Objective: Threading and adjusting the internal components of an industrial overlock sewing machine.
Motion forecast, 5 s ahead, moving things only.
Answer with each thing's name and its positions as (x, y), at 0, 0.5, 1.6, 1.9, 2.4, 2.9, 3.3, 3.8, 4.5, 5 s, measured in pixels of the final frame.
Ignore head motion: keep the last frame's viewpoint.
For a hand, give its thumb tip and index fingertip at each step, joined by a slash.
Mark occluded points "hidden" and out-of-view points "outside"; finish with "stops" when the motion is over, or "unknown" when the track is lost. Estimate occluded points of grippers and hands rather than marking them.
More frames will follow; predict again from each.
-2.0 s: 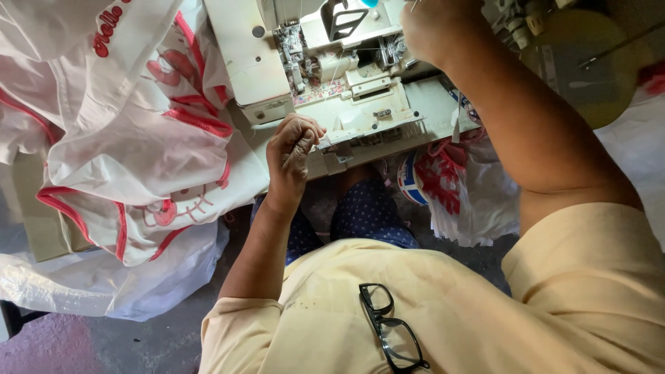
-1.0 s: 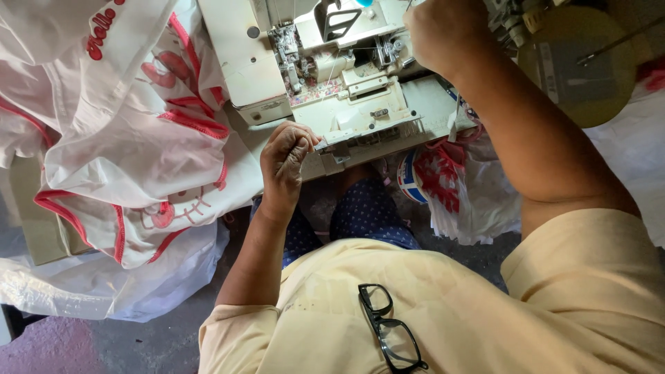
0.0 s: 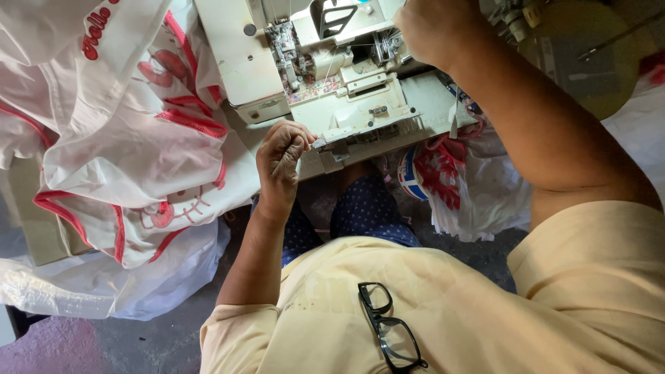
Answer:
white sewing thread: (317, 134) (318, 134) (315, 137) (314, 137) (312, 138) (312, 143) (311, 145) (311, 144) (308, 143) (299, 140)
left hand: (301, 135)/(307, 152) (303, 135)/(308, 150) (298, 136)/(304, 154) (298, 137)/(303, 154) (297, 137)/(303, 154) (295, 141)/(301, 158) (292, 141)/(299, 157) (293, 142)/(298, 158) (291, 141)/(297, 159) (286, 145)/(294, 161)
right hand: (430, 22)/(427, 39) (432, 20)/(432, 41) (445, 31)/(435, 44) (435, 29)/(429, 42) (432, 24)/(431, 45) (434, 23)/(437, 47) (433, 19)/(429, 37) (434, 18)/(433, 40) (434, 24)/(430, 45) (434, 13)/(434, 35)

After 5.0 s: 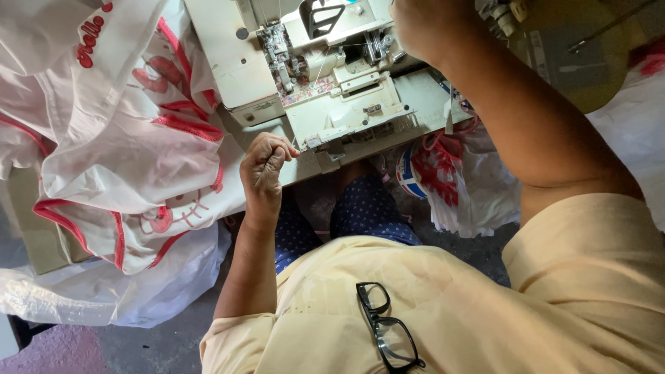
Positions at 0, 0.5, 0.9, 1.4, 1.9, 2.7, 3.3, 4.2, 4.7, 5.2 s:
left hand: (280, 148)/(288, 163) (275, 147)/(285, 163) (275, 148)/(285, 164) (275, 148)/(285, 164) (275, 149)/(282, 164) (266, 156)/(275, 170) (263, 157)/(272, 170) (266, 157)/(275, 171) (267, 159)/(275, 172) (266, 164)/(275, 177)
right hand: (422, 13)/(423, 35) (423, 33)/(416, 44) (427, 27)/(420, 43) (429, 33)/(417, 45) (430, 37)/(417, 47) (425, 18)/(424, 38) (432, 29)/(424, 42) (422, 52)/(439, 64) (422, 42)/(434, 50) (439, 55)/(441, 66)

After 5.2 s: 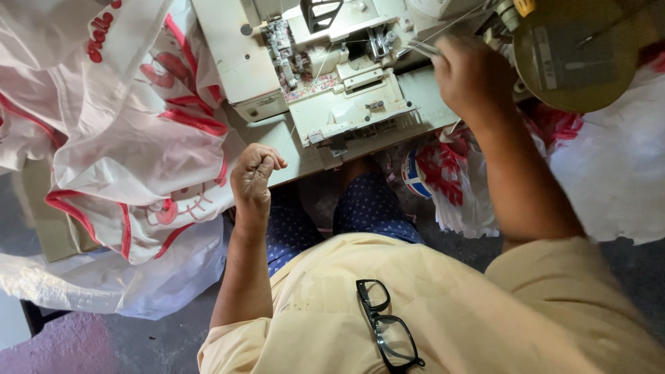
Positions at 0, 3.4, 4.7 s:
metal tweezers: (423, 48) (427, 108) (427, 108)
white sewing thread: (288, 139) (316, 149) hidden
left hand: (269, 158)/(277, 172) (302, 156)/(309, 168) (410, 236)/(405, 231)
right hand: (443, 52)/(446, 63) (589, 14)/(559, 15) (376, 196)/(371, 182)

